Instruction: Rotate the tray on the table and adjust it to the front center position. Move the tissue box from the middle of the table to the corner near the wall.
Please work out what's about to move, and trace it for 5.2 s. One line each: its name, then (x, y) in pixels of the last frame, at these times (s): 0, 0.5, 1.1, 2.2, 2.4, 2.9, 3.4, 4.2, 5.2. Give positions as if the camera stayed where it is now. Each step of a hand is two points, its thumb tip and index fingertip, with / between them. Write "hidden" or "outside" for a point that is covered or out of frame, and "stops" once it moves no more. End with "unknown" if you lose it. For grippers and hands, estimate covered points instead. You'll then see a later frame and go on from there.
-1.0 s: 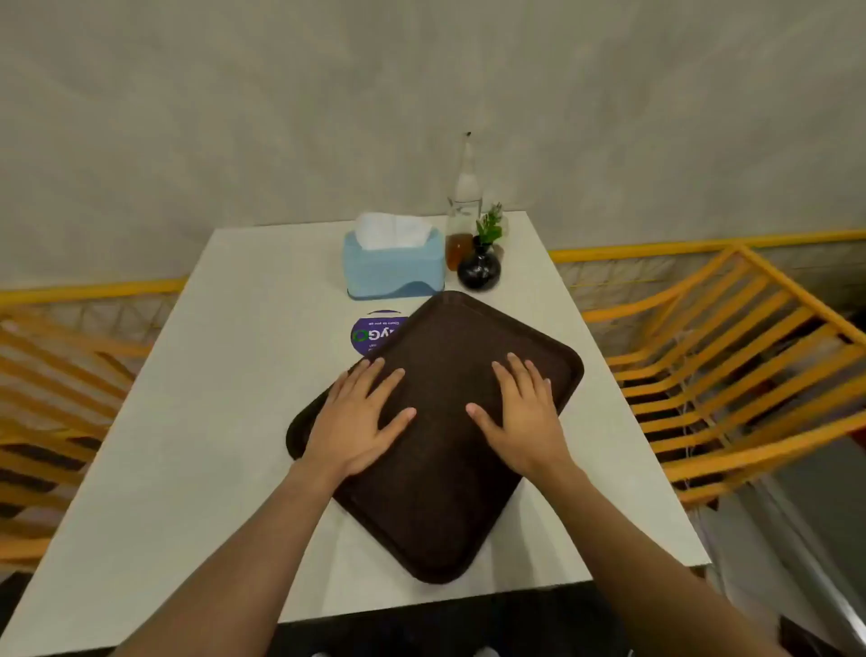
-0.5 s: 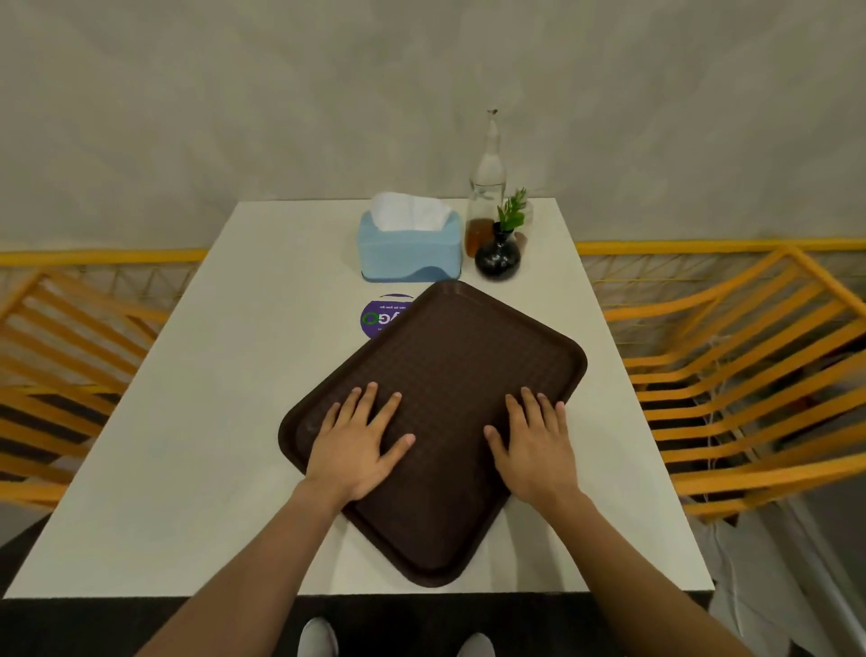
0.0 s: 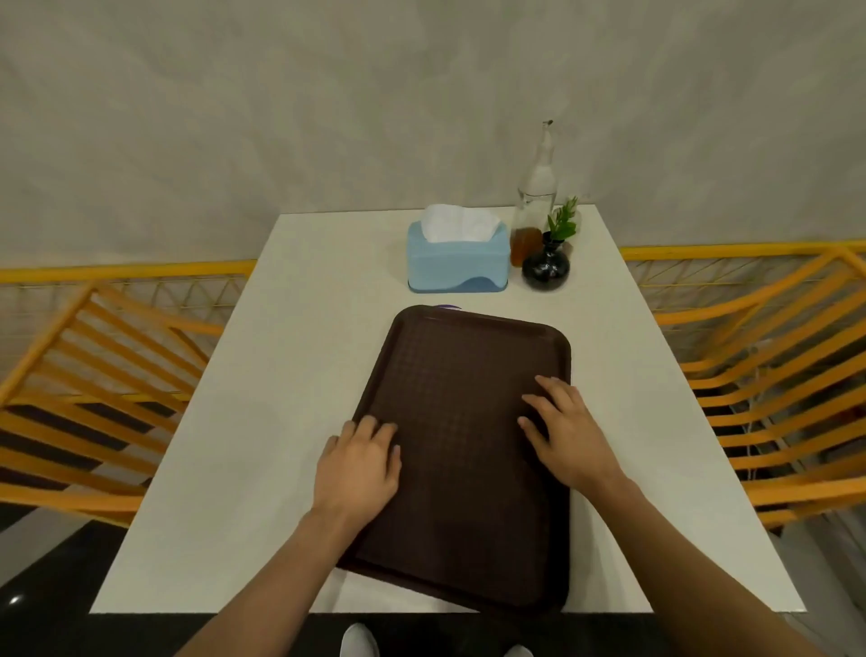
dark brown plastic tray: (465, 440) (450, 438) (366, 426) (290, 396) (295, 406) (295, 398) (293, 404) (289, 380) (289, 380)
left hand: (396, 445)/(391, 426) (353, 417)/(351, 387) (273, 426)/(268, 395) (207, 405)/(197, 375) (206, 415)/(201, 381) (206, 407)/(201, 374) (207, 410)/(202, 377) (218, 379)/(209, 349) (447, 275)/(403, 238)
right hand: (524, 418)/(528, 398) (554, 432)/(566, 413) (464, 406)/(468, 379) (361, 392)/(392, 361) (366, 402)/(400, 369) (366, 394)/(399, 363) (365, 399)/(396, 368) (398, 382)/(423, 372) (485, 266)/(517, 241)

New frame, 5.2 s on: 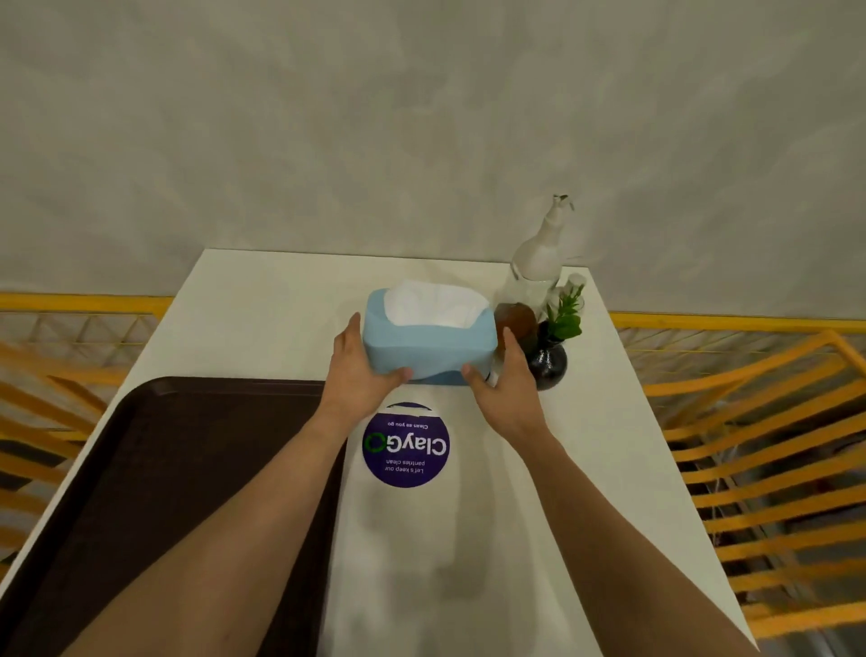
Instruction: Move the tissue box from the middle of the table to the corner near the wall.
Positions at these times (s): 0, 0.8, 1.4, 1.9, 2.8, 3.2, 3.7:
light blue tissue box: (429, 336) (414, 326) (263, 307) (196, 274) (236, 248) stops
left hand: (415, 373)/(359, 315) (390, 361)/(361, 324) (227, 343)/(208, 299) (158, 307)/(146, 272) (195, 284)/(178, 244) (200, 283)/(184, 255) (201, 285)/(181, 253)
right hand: (465, 362)/(505, 328) (447, 360)/(474, 327) (304, 345)/(339, 308) (225, 306)/(274, 273) (269, 285)/(297, 257) stops

